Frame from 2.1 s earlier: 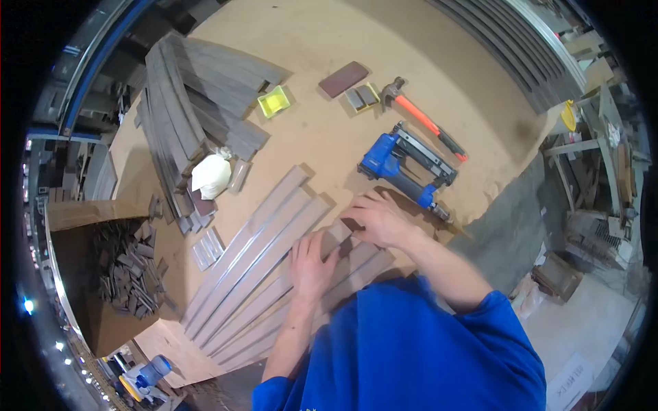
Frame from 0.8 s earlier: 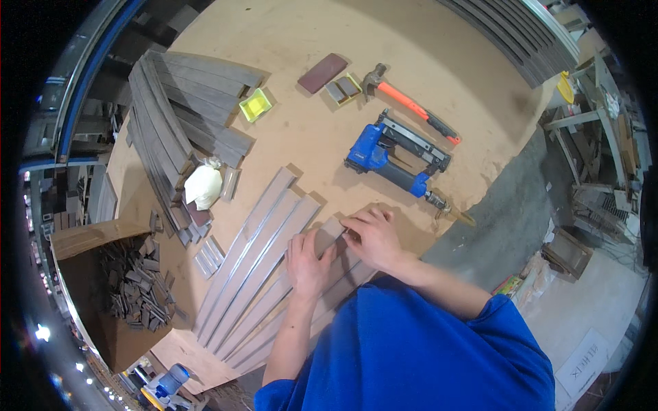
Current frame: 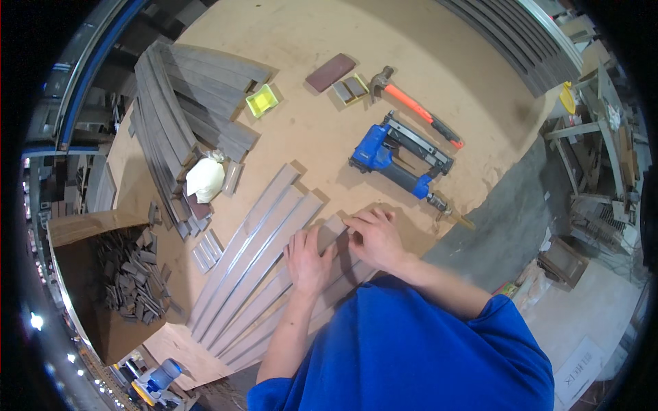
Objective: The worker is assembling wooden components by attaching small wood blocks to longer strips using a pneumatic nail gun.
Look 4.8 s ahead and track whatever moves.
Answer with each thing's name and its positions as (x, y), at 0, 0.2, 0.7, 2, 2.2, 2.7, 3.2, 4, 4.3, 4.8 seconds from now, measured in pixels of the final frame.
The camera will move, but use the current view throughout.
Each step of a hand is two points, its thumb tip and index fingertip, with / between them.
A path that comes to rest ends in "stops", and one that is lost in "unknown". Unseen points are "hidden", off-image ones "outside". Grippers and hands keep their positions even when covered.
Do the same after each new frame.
blue pneumatic nail gun: (397, 157) (397, 157) (390, 151) (378, 222) (378, 223) (376, 219) (350, 230) (354, 237) (367, 214) (393, 160)
small wood block: (330, 230) (330, 230) (336, 225) (342, 221) (342, 221) (340, 223) (331, 232) (331, 232) (335, 228) (324, 217)
left hand: (332, 247)/(317, 227) (331, 247)/(317, 227) (336, 243)/(321, 226) (346, 240)/(330, 222) (346, 239)/(330, 220) (343, 243)/(325, 224) (342, 247)/(321, 227) (339, 245)/(321, 228) (337, 248)/(321, 231) (316, 251)/(307, 244)
right hand: (353, 241)/(347, 224) (354, 239)/(347, 223) (381, 173)/(375, 126) (366, 245)/(351, 212) (367, 246)/(353, 213) (363, 245)/(348, 206) (339, 256)/(326, 224) (345, 263)/(331, 230) (354, 242)/(342, 204) (376, 193)/(365, 164)

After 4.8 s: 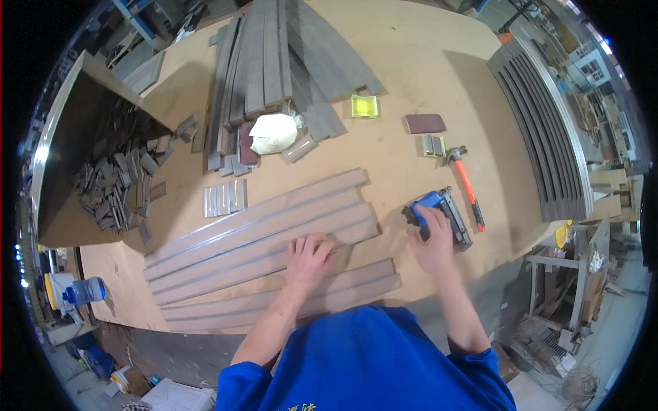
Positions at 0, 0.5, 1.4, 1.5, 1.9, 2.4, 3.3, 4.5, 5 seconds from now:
long wooden strip: (265, 300) (265, 300) (273, 299) (275, 296) (267, 294) (272, 286) (264, 287) (256, 290) (261, 289)
small wood block: (208, 202) (208, 202) (378, 272) (380, 275) (376, 267) (413, 254) (356, 259) (344, 261) (350, 261)
left hand: (331, 255)/(331, 245) (291, 207)/(288, 194) (375, 282)/(377, 259) (374, 284)/(378, 262) (341, 290)/(338, 268) (355, 272)/(356, 251) (348, 276)/(348, 254) stops
right hand: (413, 234)/(420, 207) (385, 243)/(386, 226) (415, 261)/(417, 244) (411, 268)/(413, 251) (394, 277)/(394, 255) (417, 270)/(427, 251) (379, 269)/(373, 249) (370, 276)/(373, 264) (378, 275)/(386, 256)

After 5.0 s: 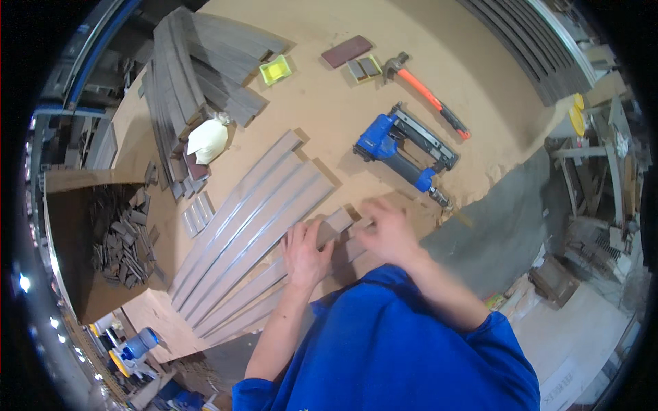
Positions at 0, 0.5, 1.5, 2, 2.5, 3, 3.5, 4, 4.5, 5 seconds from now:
blue pneumatic nail gun: (403, 149) (388, 150) (372, 211) (385, 222) (387, 219) (350, 229) (347, 229) (349, 234) (351, 240) (406, 153)
small wood block: (336, 223) (342, 220) (346, 218) (347, 217) (349, 216) (335, 224) (332, 226) (334, 226) (337, 219) (337, 208)
left hand: (329, 242)/(319, 220) (335, 240)/(324, 217) (342, 242)/(330, 218) (342, 240)/(330, 216) (342, 239)/(331, 216) (339, 240)/(323, 220) (338, 239)/(324, 221) (338, 239)/(324, 222) (338, 239)/(324, 219) (330, 233)/(322, 216)
right hand: (359, 230)/(360, 206) (393, 168)/(382, 121) (367, 232)/(351, 200) (377, 245)/(365, 212) (378, 242)/(365, 203) (343, 250)/(332, 216) (344, 248)/(329, 214) (343, 255)/(333, 217) (348, 259)/(335, 221) (407, 170)/(403, 127)

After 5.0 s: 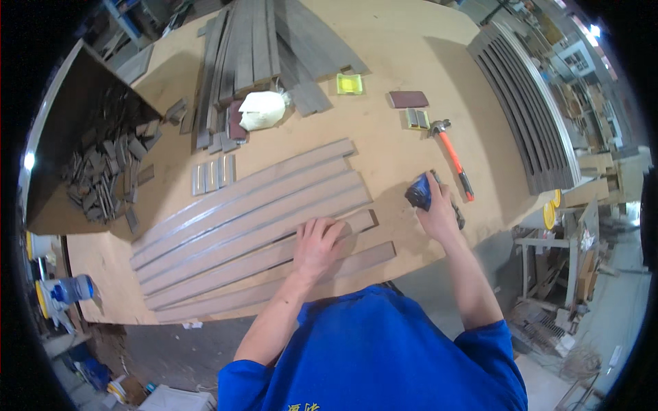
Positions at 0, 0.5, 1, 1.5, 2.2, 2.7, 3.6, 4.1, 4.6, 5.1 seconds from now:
long wooden strip: (263, 292) (263, 292) (263, 292) (263, 292) (263, 292) (263, 292) (263, 292) (263, 292) (263, 292) (283, 284)
small wood block: (197, 181) (197, 181) (197, 181) (198, 183) (271, 188) (362, 221) (364, 245) (375, 244) (386, 247) (419, 235)
left hand: (340, 243)/(342, 224) (337, 238)/(344, 222) (200, 201)/(189, 198) (208, 200)/(194, 189) (273, 212)/(259, 197) (356, 244)/(343, 228) (349, 256)/(352, 223) (358, 254)/(358, 227) (371, 253)/(370, 227) (362, 265)/(362, 243)
right hand: (421, 210)/(430, 176) (388, 238)/(393, 215) (391, 221)/(396, 198) (341, 222)/(341, 193) (357, 226)/(360, 201) (370, 220)/(350, 211) (372, 232)/(350, 232) (376, 265)/(384, 236) (385, 266)/(395, 242) (417, 251)/(425, 232)

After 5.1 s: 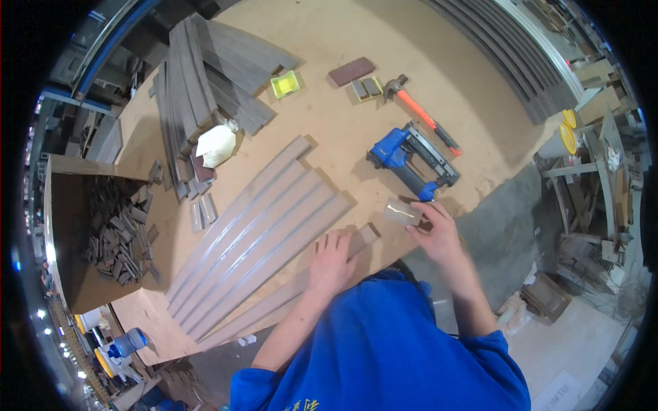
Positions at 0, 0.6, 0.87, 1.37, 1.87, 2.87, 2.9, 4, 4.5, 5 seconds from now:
long wooden strip: (284, 294) (281, 296) (281, 293) (280, 293) (279, 295) (283, 296) (281, 294) (269, 300) stops
small wood block: (403, 213) (359, 243) (355, 242) (355, 243) (353, 244) (355, 245) (354, 243) hidden hidden hidden
left hand: (357, 258)/(350, 236) (345, 264)/(338, 242) (350, 261)/(343, 238) (349, 261)/(342, 237) (347, 262)/(340, 240) (349, 263)/(343, 238) (349, 262)/(343, 237) (370, 242)/(361, 222) (368, 243)/(360, 228) (364, 244)/(356, 222)
right hand: (409, 229)/(413, 206) (385, 245)/(369, 227) (378, 246)/(364, 228) (377, 246)/(365, 228) (373, 256)/(371, 240) (368, 249)/(368, 233) (368, 248)/(368, 232) (369, 223)/(370, 218) (373, 220)/(372, 213) (375, 222)/(370, 213)

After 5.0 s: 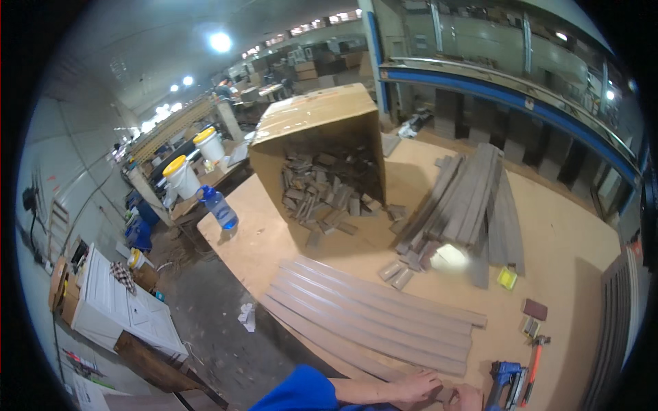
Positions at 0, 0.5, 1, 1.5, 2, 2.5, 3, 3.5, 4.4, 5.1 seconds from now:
blue pneumatic nail gun: (506, 384) (506, 384) (506, 384) (507, 384) (465, 409) (466, 408) outside (452, 405) (444, 410) (492, 384)
long wooden strip: (347, 354) (348, 358) (360, 361) (372, 366) stops
left hand: (424, 399)/(440, 385) (424, 404)/(437, 390) (417, 400)/(431, 384) (423, 401)/(436, 387) (422, 402)/(438, 388) (423, 403)/(437, 389) (425, 402)/(439, 388) (418, 400)/(432, 383) (418, 399)/(432, 384) (383, 385)/(397, 367)
right hand: (449, 396)/(454, 389) (442, 409)/(450, 394) (435, 406)/(446, 389) (491, 387)/(519, 368) outside/(463, 396) outside/(462, 397) outside/(458, 404) outside/(451, 393) outside/(444, 396) (479, 396)/(503, 377)

